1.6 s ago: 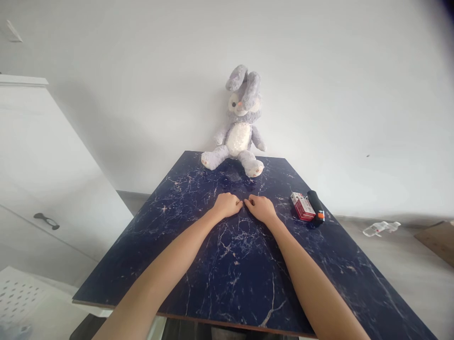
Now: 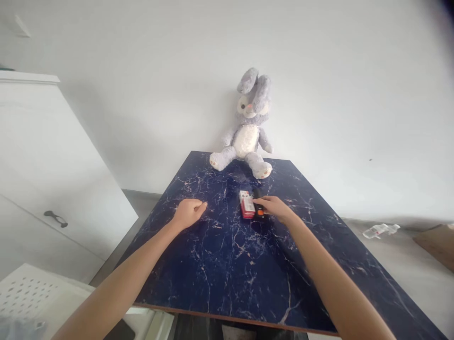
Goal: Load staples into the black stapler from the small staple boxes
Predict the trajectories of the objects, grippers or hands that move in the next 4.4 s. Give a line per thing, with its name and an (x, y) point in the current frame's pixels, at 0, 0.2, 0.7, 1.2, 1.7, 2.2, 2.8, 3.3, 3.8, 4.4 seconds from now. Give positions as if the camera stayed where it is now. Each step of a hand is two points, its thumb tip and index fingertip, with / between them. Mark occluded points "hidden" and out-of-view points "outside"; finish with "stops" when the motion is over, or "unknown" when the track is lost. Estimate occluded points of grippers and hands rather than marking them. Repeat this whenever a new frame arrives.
black stapler with orange button: (258, 204) (221, 202) (204, 194) (211, 198) (212, 199) (211, 200) (213, 199) (217, 198) stops
red and white staple box: (248, 205) (211, 204) (191, 196) (191, 196) (191, 195) (192, 195) (187, 190) (186, 189) (184, 190) (181, 191)
red and white staple box: (248, 212) (210, 211) hidden hidden hidden hidden (191, 200) stops
red and white staple box: (248, 217) (209, 214) hidden hidden hidden hidden (205, 203) stops
small white box with black picture: (244, 195) (213, 193) (197, 188) stops
left hand: (205, 203)/(194, 214) (199, 197)/(193, 207) (196, 198)/(192, 187) (198, 199)/(194, 189) (199, 198)/(194, 187) (195, 197)/(191, 187) (189, 193)/(188, 186) (186, 192)/(187, 188) unknown
right hand: (253, 200)/(254, 203) (216, 196)/(220, 201) (213, 193)/(210, 182) (226, 203)/(221, 197) (229, 200)/(226, 189) (232, 200)/(225, 198) (231, 199)/(226, 196) (239, 191)/(237, 189) (242, 202)/(240, 201) (237, 206)/(235, 206)

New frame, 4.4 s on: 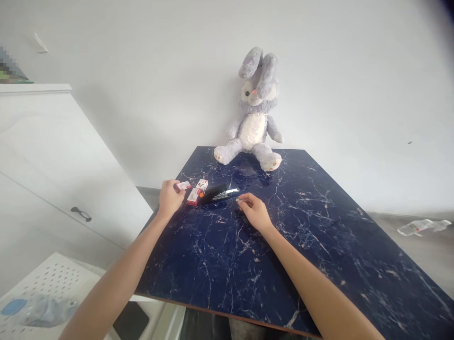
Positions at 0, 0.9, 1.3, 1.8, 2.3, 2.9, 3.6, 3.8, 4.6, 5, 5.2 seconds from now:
red and white staple box: (194, 195) (190, 183) (216, 203) (214, 204) (219, 210) (222, 204) (215, 204) (190, 188) stops
left hand: (183, 190)/(182, 185) (194, 188)/(192, 180) (208, 206)/(217, 195) (210, 200)/(213, 197) (215, 206)/(217, 204) (214, 207)/(218, 198) (212, 207)/(216, 195) (189, 187)/(196, 185) (203, 202)/(205, 186) stops
right hand: (240, 201)/(239, 200) (239, 202)/(237, 202) (238, 202)/(235, 200) (237, 200)/(235, 198) (230, 206)/(231, 201) (236, 199)/(232, 201) (224, 219)/(223, 198) (233, 201)/(240, 186) (235, 198)/(248, 180) (227, 206)/(234, 182) (228, 203)/(238, 181)

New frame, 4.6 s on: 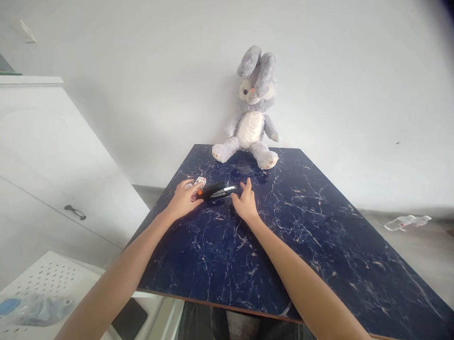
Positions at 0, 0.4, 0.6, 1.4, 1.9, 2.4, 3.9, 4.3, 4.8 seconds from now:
black stapler with orange button: (215, 192) (214, 192) (216, 191) (216, 191) (217, 190) (216, 191) (232, 188) (233, 190) (237, 197)
red and white staple box: (188, 185) (188, 185) (188, 185) (183, 189) (187, 200) (186, 200) (191, 210) (217, 231) (231, 236)
red and white staple box: (199, 192) (199, 192) (199, 192) (199, 192) (199, 192) (199, 192) (204, 206) (233, 229) (244, 248)
small white box with black picture: (201, 181) (201, 181) (201, 181) (201, 181) (201, 181) (201, 181) hidden (228, 208) (245, 221)
left hand: (201, 199)/(203, 183) (203, 199)/(203, 185) (204, 199)/(204, 184) (183, 188)/(189, 180) (189, 192)/(194, 183) (181, 185)/(186, 185) (205, 189)/(206, 185) (229, 202)/(230, 192) (224, 194)/(226, 193)
right hand: (233, 195)/(246, 178) (225, 203)/(232, 179) (226, 199)/(236, 178) (230, 197)/(234, 182) (230, 197)/(232, 183) (230, 197)/(231, 183) (233, 194)/(238, 180) (233, 197)/(235, 183) (242, 203)/(241, 191)

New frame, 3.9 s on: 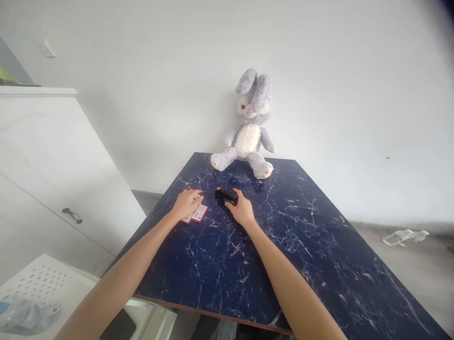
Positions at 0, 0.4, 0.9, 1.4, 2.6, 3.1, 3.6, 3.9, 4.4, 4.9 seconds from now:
black stapler with orange button: (227, 196) (229, 199) (234, 206) (241, 213) (237, 214) (236, 219) (242, 231) stops
red and white staple box: (187, 217) (211, 239) (224, 244) (224, 244) (224, 243) (244, 207) (238, 201) (235, 206) (236, 212) (229, 205)
red and white staple box: (199, 212) (226, 236) (237, 256) stops
small white box with black picture: hidden (223, 215) (240, 230) stops
left hand: (202, 197)/(203, 192) (224, 209)/(225, 200) (219, 202)/(222, 201) (218, 206)/(220, 202) (218, 201)/(221, 201) (221, 204)/(223, 194) (230, 204)/(231, 195) (226, 202)/(231, 192) (229, 209)/(233, 202) (225, 203)/(226, 199)
right hand: (228, 203)/(233, 189) (229, 205)/(230, 192) (237, 211)/(236, 199) (253, 213)/(247, 200) (225, 251)/(215, 241) (243, 204)/(244, 195) (245, 202)/(245, 199) (240, 208)/(241, 202) (241, 208)/(242, 206) (244, 204)/(244, 202)

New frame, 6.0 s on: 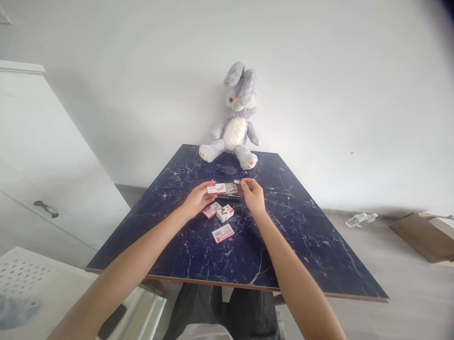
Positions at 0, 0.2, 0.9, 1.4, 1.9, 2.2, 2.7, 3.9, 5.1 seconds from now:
red and white staple box: (218, 188) (218, 185) (222, 189) (223, 191) (215, 219) stops
left hand: (213, 188)/(215, 183) (211, 187)/(214, 181) (213, 191)/(218, 184) (216, 192)/(220, 185) (217, 199)/(217, 201) (224, 200)/(227, 196) (221, 196)/(222, 195) (203, 184)/(203, 177) (206, 189)/(208, 184)
right hand: (242, 182)/(241, 182) (245, 182)/(244, 182) (237, 185)/(237, 186) (233, 188)/(230, 187) (236, 189)/(237, 185) (227, 196)/(227, 191) (225, 198)/(223, 196) (236, 194)/(231, 193) (242, 192)/(240, 189)

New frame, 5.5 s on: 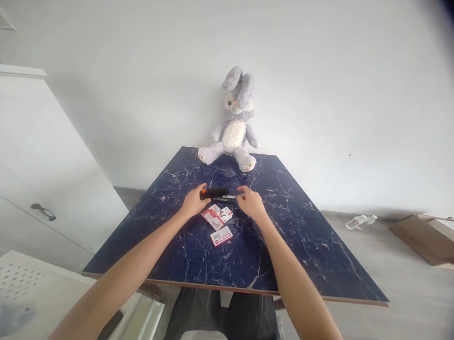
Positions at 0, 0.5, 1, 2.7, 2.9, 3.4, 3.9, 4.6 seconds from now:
black stapler with orange button: (216, 194) (216, 193) (216, 194) (228, 194) (231, 198) stops
red and white staple box: (214, 210) (214, 210) (214, 210) (214, 210) (214, 210) (218, 219) (222, 213) (216, 213)
small white box with black picture: (226, 214) (226, 214) (226, 214) (226, 214) (226, 214) (226, 214) (226, 214) (243, 242)
left hand: (210, 200)/(208, 185) (210, 200)/(207, 183) (210, 200)/(206, 182) (218, 201)/(219, 201) (222, 208)/(225, 210) (210, 226)/(217, 214) (213, 222)/(214, 217) (213, 230)/(211, 221)
right hand: (241, 197)/(237, 191) (235, 202)/(231, 192) (232, 199)/(230, 191) unknown

